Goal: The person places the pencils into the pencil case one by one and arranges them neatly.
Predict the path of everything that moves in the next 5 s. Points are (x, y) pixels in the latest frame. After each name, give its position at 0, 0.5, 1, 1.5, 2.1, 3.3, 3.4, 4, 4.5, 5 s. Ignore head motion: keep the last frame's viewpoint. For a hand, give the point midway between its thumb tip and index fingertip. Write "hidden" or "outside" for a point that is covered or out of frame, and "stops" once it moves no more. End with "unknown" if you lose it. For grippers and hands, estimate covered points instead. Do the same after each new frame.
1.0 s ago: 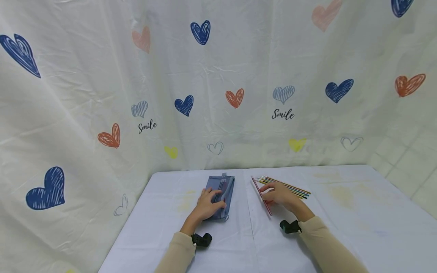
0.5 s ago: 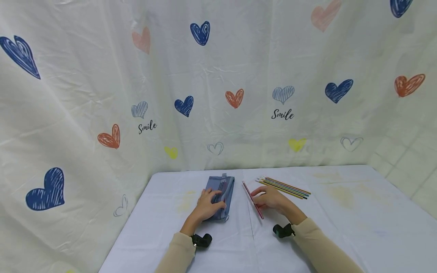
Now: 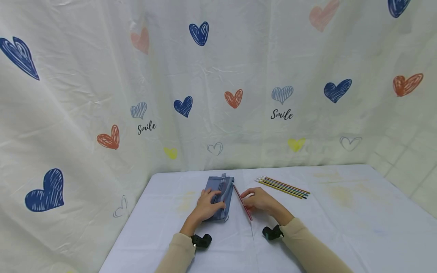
red pencil: (242, 202) (235, 198) (233, 195) (230, 194) hidden hidden hidden hidden hidden hidden
right hand: (248, 202) (241, 198) (238, 196) (235, 196) (233, 197) (256, 191) (262, 189) (284, 186) (289, 189) (290, 194)

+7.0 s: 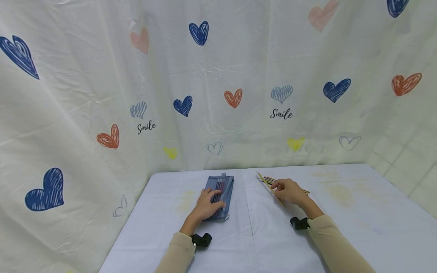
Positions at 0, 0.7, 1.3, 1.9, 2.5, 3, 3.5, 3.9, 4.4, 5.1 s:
golden yellow pencil: (271, 190) (260, 190) (255, 193) (245, 199) (236, 199) (231, 196) (229, 196) hidden hidden hidden
right hand: (280, 193) (269, 195) (264, 197) (254, 203) (243, 200) (237, 197) (235, 197) (234, 198) (242, 196) (274, 187)

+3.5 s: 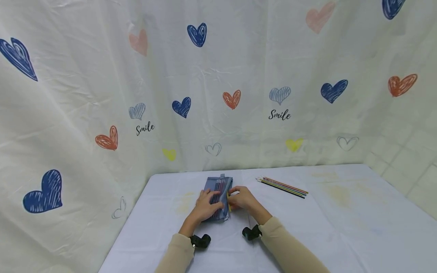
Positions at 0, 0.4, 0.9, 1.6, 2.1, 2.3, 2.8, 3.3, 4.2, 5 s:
right hand: (234, 197) (233, 199) (241, 196) (272, 188) (286, 189) (289, 190) (293, 192) (290, 196) (289, 198) (284, 197)

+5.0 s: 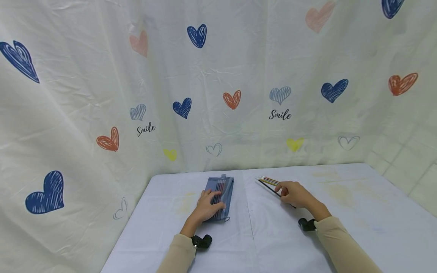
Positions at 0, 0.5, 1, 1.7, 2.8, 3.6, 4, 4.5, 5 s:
black pencil: (277, 193) (274, 193) (271, 190) (272, 188) (263, 192) (249, 200) (244, 202) (238, 198) (233, 196)
right hand: (285, 197) (282, 196) (280, 194) (280, 191) (270, 196) (257, 204) (251, 204) (245, 200) (241, 198)

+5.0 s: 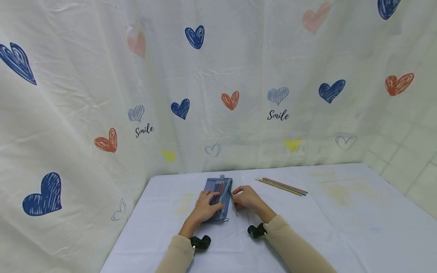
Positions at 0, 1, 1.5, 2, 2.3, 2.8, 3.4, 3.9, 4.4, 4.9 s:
right hand: (240, 198) (233, 198) (236, 196) (256, 188) (271, 184) (286, 185) (291, 187) (292, 191) (292, 191) (292, 194)

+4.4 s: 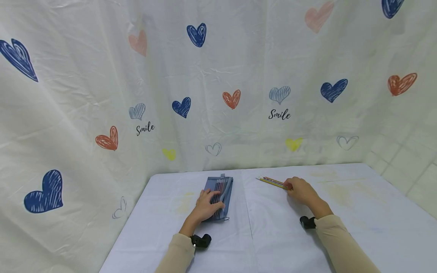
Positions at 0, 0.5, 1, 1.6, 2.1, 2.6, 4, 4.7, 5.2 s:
bright yellow pencil: (280, 187) (279, 189) (278, 192) (277, 192) (274, 192) (272, 187) (257, 194) (249, 197) (244, 201)
right hand: (293, 191) (293, 194) (291, 196) (288, 197) (285, 196) (282, 193) (267, 198) (260, 203) (252, 204)

